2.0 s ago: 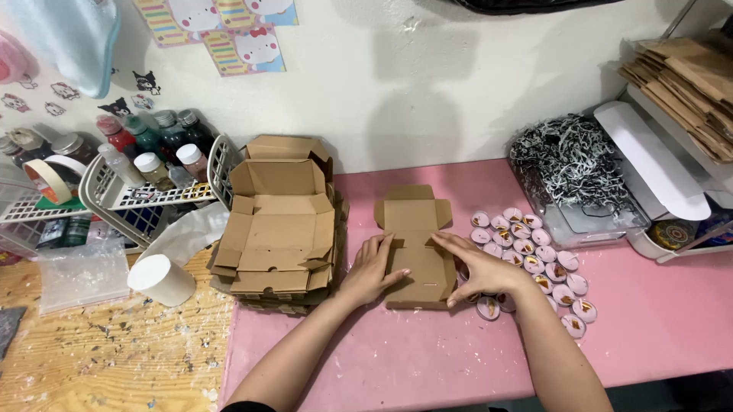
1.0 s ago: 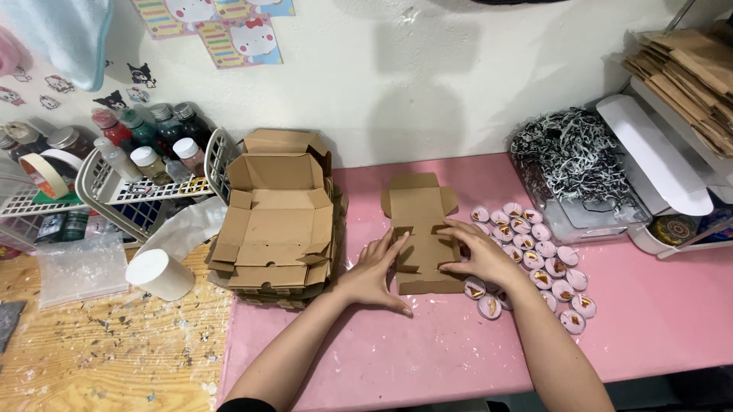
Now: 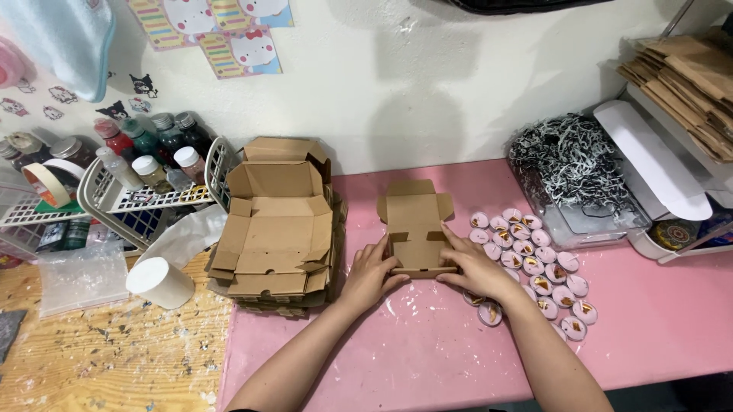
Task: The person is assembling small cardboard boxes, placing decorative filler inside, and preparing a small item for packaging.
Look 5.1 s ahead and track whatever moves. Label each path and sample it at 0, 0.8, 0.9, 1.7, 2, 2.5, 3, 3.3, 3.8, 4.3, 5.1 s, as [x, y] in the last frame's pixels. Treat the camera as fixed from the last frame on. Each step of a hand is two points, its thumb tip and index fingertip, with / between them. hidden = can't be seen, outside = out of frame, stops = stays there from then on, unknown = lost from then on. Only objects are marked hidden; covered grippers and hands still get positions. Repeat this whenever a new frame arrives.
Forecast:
small brown cardboard box: [416, 237] [417, 237] [417, 237] [426, 223] stops
clump of black and white shredded paper: hidden hidden hidden hidden hidden [574, 167] [581, 172] [592, 164] [536, 141] [470, 171] [432, 226]
left hand: [408, 280]/[397, 268] [411, 281]/[409, 264] [411, 281]/[410, 270] [497, 234]/[498, 216] [521, 202]/[519, 176] [563, 172]/[566, 162] [588, 166]/[585, 164] [587, 171]/[587, 159] [527, 146]/[524, 148] [466, 170]/[467, 164] [421, 220]/[420, 215]
right hand: [440, 282]/[446, 265] [438, 283]/[447, 271] [438, 283]/[447, 272] [543, 174]/[563, 132] [541, 179]/[555, 139] [573, 180]/[578, 158] [585, 187]/[588, 177] [579, 186]/[609, 134] [601, 179]/[598, 176] [542, 173]/[556, 144] [447, 229]/[445, 225]

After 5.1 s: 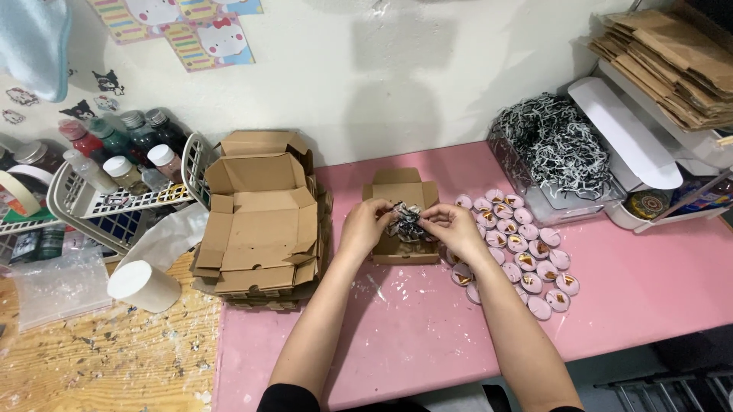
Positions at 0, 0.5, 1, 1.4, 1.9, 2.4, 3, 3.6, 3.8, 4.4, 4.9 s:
clump of black and white shredded paper: [407, 221] [403, 234] [404, 230] [406, 229] [417, 233] [416, 233] [419, 233] [416, 229] [417, 230] [401, 238] [401, 238]
small clear plastic bag: hidden hidden hidden hidden hidden hidden [550, 202] [548, 176] [514, 170] [411, 214] [407, 261]
left hand: [394, 215]/[393, 210] [385, 231]/[379, 212] [376, 226]/[380, 230] [391, 227]/[394, 216] [415, 240]/[409, 238] [412, 237]/[411, 230] [416, 241]/[415, 227] [417, 238]/[413, 222] [419, 226]/[414, 207] [398, 198]/[401, 179] [405, 230]/[402, 217]
right hand: [421, 223]/[420, 218] [426, 223]/[430, 206] [424, 226]/[424, 216] [430, 222]/[419, 212] [437, 218]/[428, 216] [550, 190]/[556, 185] [534, 208]/[557, 194] [549, 172]/[552, 169] [521, 172]/[522, 169] [424, 218]/[420, 217] [411, 249]/[410, 238]

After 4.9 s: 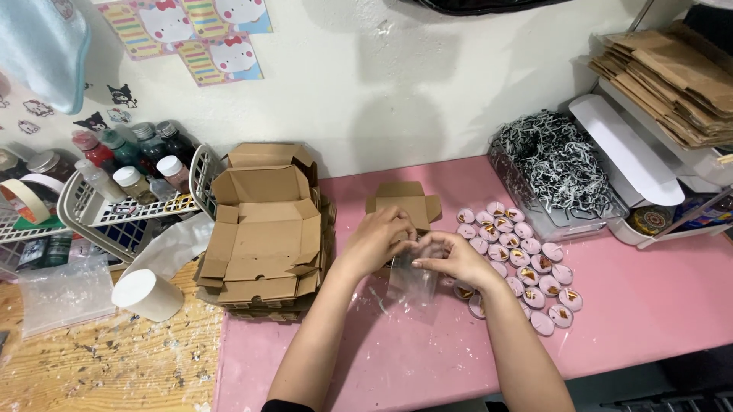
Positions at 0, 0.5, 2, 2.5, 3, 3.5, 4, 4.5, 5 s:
small clear plastic bag: [413, 278] [412, 271] [411, 231] [406, 228] [409, 237] [422, 277] [423, 292] [417, 283] [418, 238]
pink tealight candle: hidden hidden [461, 249] [458, 248] [459, 248] [446, 226] [430, 247] [422, 256] [418, 243]
left hand: [412, 248]/[409, 235] [417, 232]/[422, 229] [393, 213]/[394, 216] [391, 214]/[387, 213] [401, 225]/[395, 225] [417, 252]/[413, 252] [423, 272]/[422, 267] [418, 259]/[417, 257] [408, 228]/[409, 226]
right hand: [417, 266]/[416, 255] [427, 260]/[432, 253] [440, 266]/[438, 266] [452, 257]/[460, 238] [451, 258]/[459, 239] [447, 242]/[450, 214] [440, 256]/[431, 235] [435, 252]/[428, 250] [430, 256]/[423, 240]

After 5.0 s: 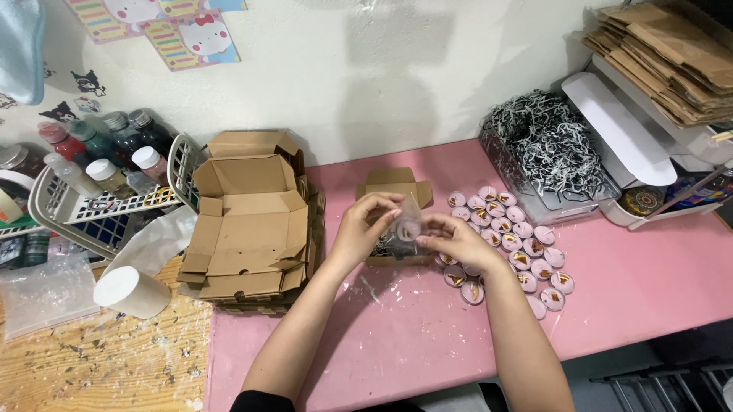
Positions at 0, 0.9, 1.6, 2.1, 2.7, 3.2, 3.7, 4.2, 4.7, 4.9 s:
small brown cardboard box: [395, 222] [395, 222] [395, 222] [395, 222] [391, 225] [383, 221] [389, 231] [375, 222] [374, 223] [365, 222]
small clear plastic bag: [407, 225] [398, 227] [393, 238] [395, 240] [394, 238] [394, 238] [394, 238] [394, 238] hidden hidden
pink tealight candle: [408, 230] [408, 227] [394, 240] [395, 242] [395, 238] [395, 238] [395, 238] [395, 238] hidden hidden
left hand: [397, 215]/[398, 212] [377, 217]/[370, 206] [371, 230]/[364, 225] [367, 236]/[361, 219] [395, 275]/[367, 210] [394, 269]/[368, 216] [398, 271]/[358, 215] [390, 259]/[350, 207] [379, 249]/[352, 209] [381, 246]/[346, 206]
right hand: [421, 243]/[414, 226] [431, 221]/[431, 216] [414, 238]/[415, 228] [414, 242]/[412, 233] [423, 231]/[427, 213] [427, 215]/[425, 213] [424, 216]/[426, 198] [419, 228]/[420, 196] [413, 223]/[414, 202] [402, 235]/[402, 210]

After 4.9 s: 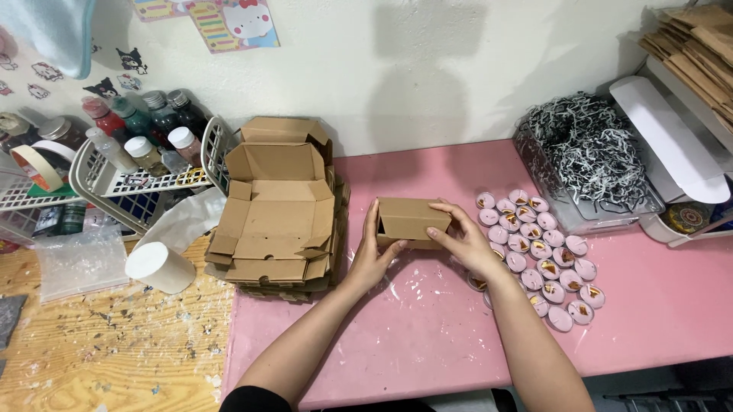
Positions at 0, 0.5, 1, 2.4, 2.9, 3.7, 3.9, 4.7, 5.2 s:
small brown cardboard box: [412, 223] [409, 225] [407, 226] [408, 220] [408, 215] [491, 145] [511, 138] [521, 136] [510, 149]
unfolded brown cardboard box: [273, 214] [273, 214] [273, 214] [273, 214] [273, 214] [273, 214] [273, 214] [273, 214] [286, 201]
left hand: [406, 242]/[374, 199] [412, 247]/[373, 202] [407, 244]/[371, 203] [402, 239]/[380, 206] [401, 238]/[390, 215] [477, 184]/[475, 157] [493, 183]/[496, 150] [479, 190]/[475, 164] [338, 218]/[331, 217]
right hand: [429, 233]/[431, 207] [428, 234]/[428, 209] [434, 241]/[428, 209] [441, 219]/[442, 200] [430, 232]/[429, 222] [487, 186]/[488, 155] [505, 187]/[509, 150] [508, 166]/[506, 137] [372, 231]/[357, 215]

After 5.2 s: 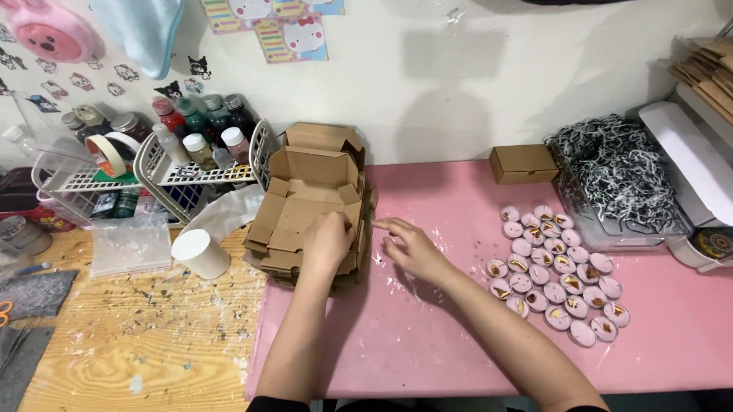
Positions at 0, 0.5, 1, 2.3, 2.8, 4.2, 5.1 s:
unfolded brown cardboard box: [305, 209] [298, 217] [294, 218] [409, 168] [459, 186] [439, 216] [444, 223]
left hand: [353, 227]/[346, 227] [347, 234]/[334, 228] [341, 228]/[333, 226] [436, 255]/[437, 233] [397, 220]/[380, 199] [428, 271]/[421, 243] [428, 269]/[430, 265]
right hand: [384, 241]/[371, 225] [361, 269]/[351, 245] [360, 269]/[351, 254] [436, 207]/[423, 211] [482, 217]/[475, 211] [480, 235]/[491, 200] [461, 256]/[477, 199]

